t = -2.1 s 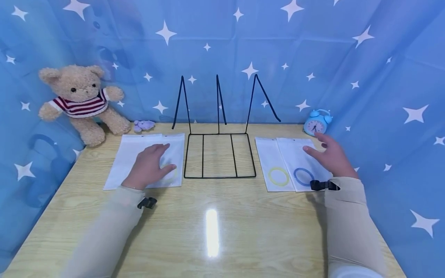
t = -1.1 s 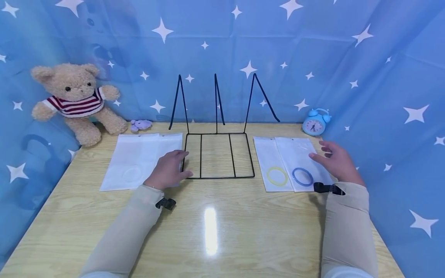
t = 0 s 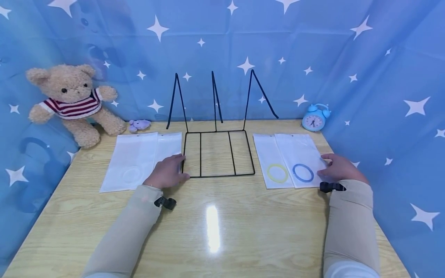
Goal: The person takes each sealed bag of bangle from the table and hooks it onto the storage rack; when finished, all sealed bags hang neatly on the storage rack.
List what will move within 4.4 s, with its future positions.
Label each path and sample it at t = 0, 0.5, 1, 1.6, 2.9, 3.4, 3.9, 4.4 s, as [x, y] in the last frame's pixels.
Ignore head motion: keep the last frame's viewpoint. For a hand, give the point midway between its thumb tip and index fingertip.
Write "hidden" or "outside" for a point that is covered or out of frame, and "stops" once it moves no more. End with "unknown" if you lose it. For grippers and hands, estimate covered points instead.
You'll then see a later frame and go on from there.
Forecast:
sealed bag with blue bangle: [300, 161] [300, 161] [300, 160] [300, 160] [298, 154] [295, 145] [293, 139] [294, 139]
right hand: [326, 166] [327, 166] [328, 165] [327, 165] [327, 157] [325, 146] [325, 144] [328, 145]

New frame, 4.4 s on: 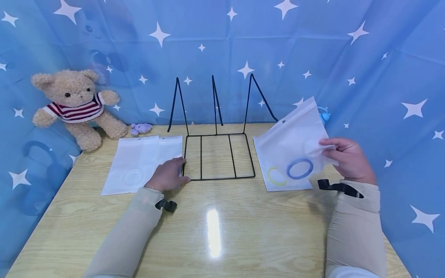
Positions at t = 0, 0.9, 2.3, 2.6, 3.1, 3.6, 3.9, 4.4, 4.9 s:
sealed bag with blue bangle: [293, 141] [288, 140] [277, 139] [274, 140] [270, 132] [268, 125] [265, 120] [264, 115] [263, 109]
right hand: [327, 146] [320, 145] [302, 151] [299, 152] [296, 149] [294, 143] [293, 140] [292, 137] [290, 136]

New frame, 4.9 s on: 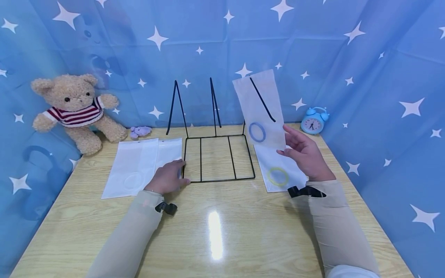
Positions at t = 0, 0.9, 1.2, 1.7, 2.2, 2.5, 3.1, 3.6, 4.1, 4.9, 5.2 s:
sealed bag with blue bangle: [260, 110] [258, 110] [250, 103] stops
sealed bag with yellow bangle: [280, 165] [280, 165] [280, 165] [280, 165] [280, 165] [280, 165] [280, 165] [278, 162] [277, 160] [283, 145] [291, 134]
right hand: [289, 137] [290, 136] [292, 135] [304, 147] [303, 160] [302, 163] [299, 167] [298, 166] [297, 167] [305, 151] [311, 144]

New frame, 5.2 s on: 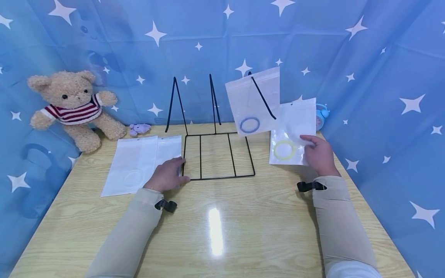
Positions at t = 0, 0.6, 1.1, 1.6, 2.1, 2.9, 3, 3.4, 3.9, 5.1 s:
sealed bag with yellow bangle: [293, 133] [305, 121] [305, 117] [287, 125] [270, 135] [250, 149] [248, 149] [243, 150] [240, 151] [236, 146]
right hand: [312, 141] [320, 131] [316, 132] [305, 137] [293, 144] [278, 155] [277, 156] [275, 159] [274, 160] [268, 157]

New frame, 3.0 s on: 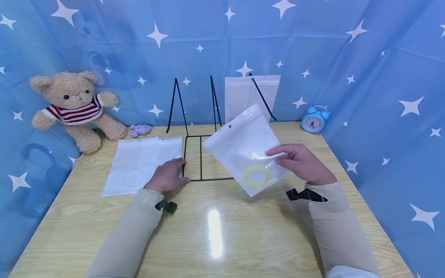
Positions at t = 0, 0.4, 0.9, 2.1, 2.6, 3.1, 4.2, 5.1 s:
sealed bag with yellow bangle: [248, 150] [244, 151] [240, 152] [237, 146] [235, 148] [234, 147] [234, 139] [232, 127]
right hand: [277, 157] [275, 160] [274, 161] [269, 158] [269, 166] [267, 164] [267, 156] [266, 150]

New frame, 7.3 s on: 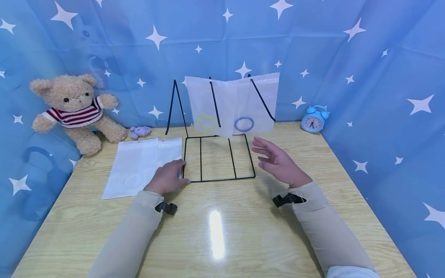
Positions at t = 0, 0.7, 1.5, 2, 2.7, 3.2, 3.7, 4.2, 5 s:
sealed bag with white bangle: [131, 168] [131, 168] [131, 168] [131, 168] [132, 167] [131, 166] [134, 164] [139, 155] [143, 143]
left hand: [193, 171] [193, 170] [169, 156] [123, 163] [119, 173] [122, 172] [122, 171] [125, 158] [124, 148]
right hand: [262, 150] [260, 168] stops

